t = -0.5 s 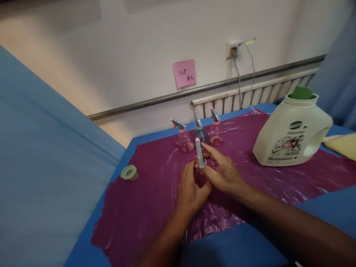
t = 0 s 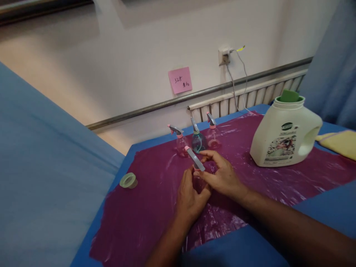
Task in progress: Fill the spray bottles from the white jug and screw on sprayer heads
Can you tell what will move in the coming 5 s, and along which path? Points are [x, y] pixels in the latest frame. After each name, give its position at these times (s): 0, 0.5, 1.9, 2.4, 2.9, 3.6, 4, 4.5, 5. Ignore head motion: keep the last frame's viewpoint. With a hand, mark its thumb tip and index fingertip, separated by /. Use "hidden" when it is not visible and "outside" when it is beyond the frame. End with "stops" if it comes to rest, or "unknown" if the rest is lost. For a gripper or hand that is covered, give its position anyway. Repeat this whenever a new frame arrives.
clear pink spray bottle: [199, 183] [198, 184] [206, 178] [209, 183] [211, 179] [209, 181] [203, 177] stops
grey and pink sprayer head: [195, 159] [193, 162] [236, 161] [231, 183] [138, 236] [141, 232] stops
left hand: [207, 182]/[201, 171] [206, 182]/[198, 169] [213, 187]/[198, 164] [217, 190]/[203, 167] [214, 188]/[202, 167] [208, 183]/[195, 167] [208, 184]/[197, 163] [210, 184]/[197, 163] unknown
right hand: [196, 172]/[199, 153] [195, 172]/[196, 152] [218, 166]/[217, 154] [214, 188]/[211, 172] [143, 221]/[139, 226] [166, 225]/[156, 223] [262, 165]/[259, 157] [301, 133]/[310, 113] [300, 129]/[298, 132]

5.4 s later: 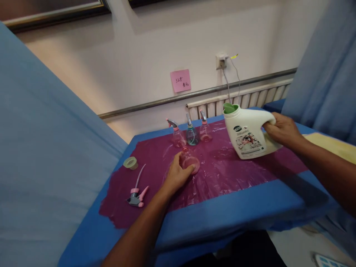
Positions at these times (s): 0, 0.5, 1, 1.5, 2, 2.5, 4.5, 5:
clear pink spray bottle: [190, 162] [182, 162] [177, 157] [178, 153] [175, 154] [175, 154] [178, 151] [179, 149]
white jug with green spout: [250, 133] [239, 137] [230, 139] [229, 140] [227, 141] [226, 143] hidden [225, 143]
left hand: [193, 165]/[185, 153] [183, 165]/[175, 151] [179, 162]/[174, 144] [179, 159]/[175, 141] [176, 163]/[174, 145] [173, 165]/[175, 146] [171, 162]/[179, 144] [170, 159]/[178, 142]
right hand: [263, 122]/[262, 125] [242, 124]/[242, 125] [235, 126]/[236, 125] [229, 126]/[231, 126] [227, 128]/[227, 126] [224, 129]/[225, 128] unknown

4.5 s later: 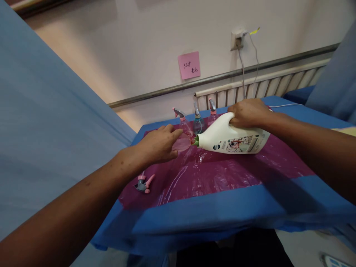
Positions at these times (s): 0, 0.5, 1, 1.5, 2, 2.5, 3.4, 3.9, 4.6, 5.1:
clear pink spray bottle: [182, 142] [183, 139] [184, 138] [185, 136] [185, 135] [186, 134] [195, 128] [199, 127] [197, 122] [185, 148]
white jug with green spout: hidden [234, 135] [234, 134] [234, 134] [234, 133] [235, 133] [237, 133] [236, 132] [250, 129] [280, 123]
left hand: [174, 152]/[183, 134] [174, 149]/[183, 132] [173, 146]/[183, 131] [173, 144]/[184, 129] [173, 141]/[185, 127] [174, 139]/[187, 125] [189, 130]/[198, 127] [192, 128]/[203, 125] [194, 133]/[195, 108] [188, 154]/[180, 139]

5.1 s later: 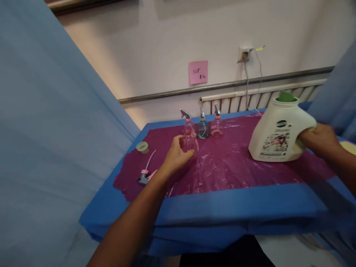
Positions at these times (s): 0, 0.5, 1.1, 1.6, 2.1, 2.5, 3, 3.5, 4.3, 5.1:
clear pink spray bottle: [189, 145] [194, 152] [197, 154] stops
grey and pink sprayer head: [145, 178] [145, 178] [145, 178] [163, 167] [187, 151] [213, 135] [203, 121] [193, 103] [194, 106] [196, 126]
white jug with green spout: [280, 131] [271, 122] stops
left hand: [192, 151]/[184, 137] [200, 160]/[191, 144] [198, 161]/[192, 148] [167, 160]/[166, 154] unknown
right hand: [296, 126]/[292, 133] [304, 139]/[330, 112] [205, 157]/[206, 138] [207, 156]/[207, 138] [204, 159]/[200, 141] [208, 152]/[213, 128] [200, 136]/[203, 117] [197, 112]/[205, 107] [196, 114]/[205, 108] [201, 131]/[202, 131]

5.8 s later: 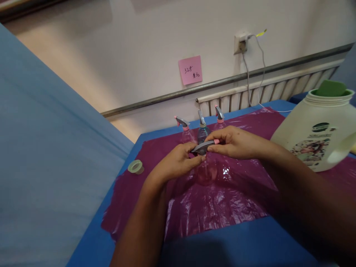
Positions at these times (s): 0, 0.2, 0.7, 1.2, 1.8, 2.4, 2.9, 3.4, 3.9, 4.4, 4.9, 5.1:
left hand: [206, 158]/[205, 156] [206, 159]/[206, 155] [208, 158]/[205, 156] [207, 160]/[206, 156] [207, 159]/[209, 153] [208, 158]/[204, 155] [205, 160]/[208, 153] [205, 160]/[206, 155] [205, 159]/[207, 153] [206, 160]/[211, 151] [208, 167]/[203, 139] [208, 180]/[205, 149]
right hand: [208, 150]/[207, 151] [209, 150]/[207, 152] [209, 151]/[208, 153] [210, 150]/[209, 152] [210, 150]/[211, 154] [210, 151]/[211, 154] [209, 152]/[210, 154] [210, 151]/[211, 155] [211, 152]/[211, 155] [210, 152]/[209, 152] [208, 151]/[206, 144] [211, 148]/[208, 141]

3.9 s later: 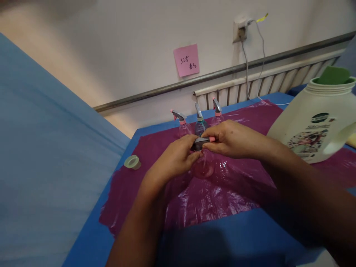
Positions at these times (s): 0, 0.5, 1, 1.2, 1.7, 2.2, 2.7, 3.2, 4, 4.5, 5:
clear pink spray bottle with sprayer: [183, 125] [183, 125] [183, 125] [183, 125] [182, 129] [180, 129] stops
left hand: [201, 154]/[203, 147] [202, 154]/[207, 146] [204, 161]/[199, 133] [204, 174]/[201, 143] [188, 134]/[176, 129] [192, 127]/[185, 125] [183, 147]/[175, 133] [209, 169]/[201, 152] [181, 148]/[183, 161] [193, 173]/[197, 187] [219, 188]/[207, 195]
right hand: [206, 146]/[207, 149] [206, 146]/[205, 146] [203, 145]/[202, 138] [207, 142]/[204, 134] [225, 103]/[221, 108] [222, 107]/[218, 112] [231, 105]/[226, 111] [222, 117]/[217, 122] [216, 123]/[212, 127] [194, 164]/[202, 171] [211, 177]/[218, 187]

